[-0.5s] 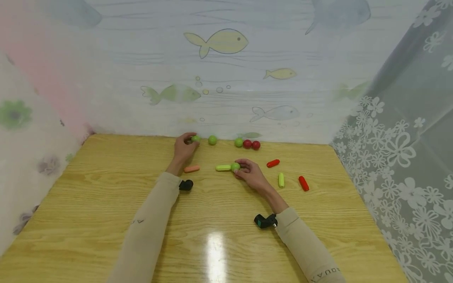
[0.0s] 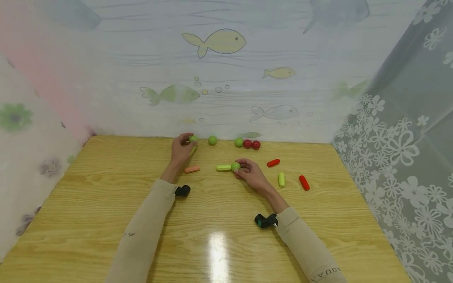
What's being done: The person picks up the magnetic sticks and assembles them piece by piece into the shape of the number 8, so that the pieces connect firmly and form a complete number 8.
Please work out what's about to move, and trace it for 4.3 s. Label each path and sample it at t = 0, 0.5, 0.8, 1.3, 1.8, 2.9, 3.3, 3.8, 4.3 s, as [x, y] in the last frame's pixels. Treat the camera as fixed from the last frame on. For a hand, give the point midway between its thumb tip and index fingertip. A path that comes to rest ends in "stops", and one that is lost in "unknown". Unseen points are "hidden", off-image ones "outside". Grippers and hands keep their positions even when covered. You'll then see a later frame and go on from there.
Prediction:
green magnetic ball: [193, 139] [198, 142] [201, 149] [209, 160] [207, 162] [209, 166] [210, 165] [210, 164] [209, 158]
left hand: [193, 138] [196, 142] [200, 147] [208, 158] [206, 162] [209, 164] [209, 163] [210, 162] [209, 155]

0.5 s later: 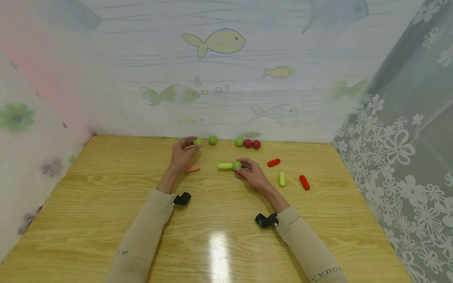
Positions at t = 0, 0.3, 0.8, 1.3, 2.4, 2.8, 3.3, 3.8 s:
green magnetic ball: [198, 142] [201, 149] [209, 160] [208, 162] [210, 166] [210, 165] [211, 164] [210, 158]
left hand: [197, 142] [200, 147] [208, 158] [206, 161] [210, 164] [210, 163] [210, 162] [209, 155]

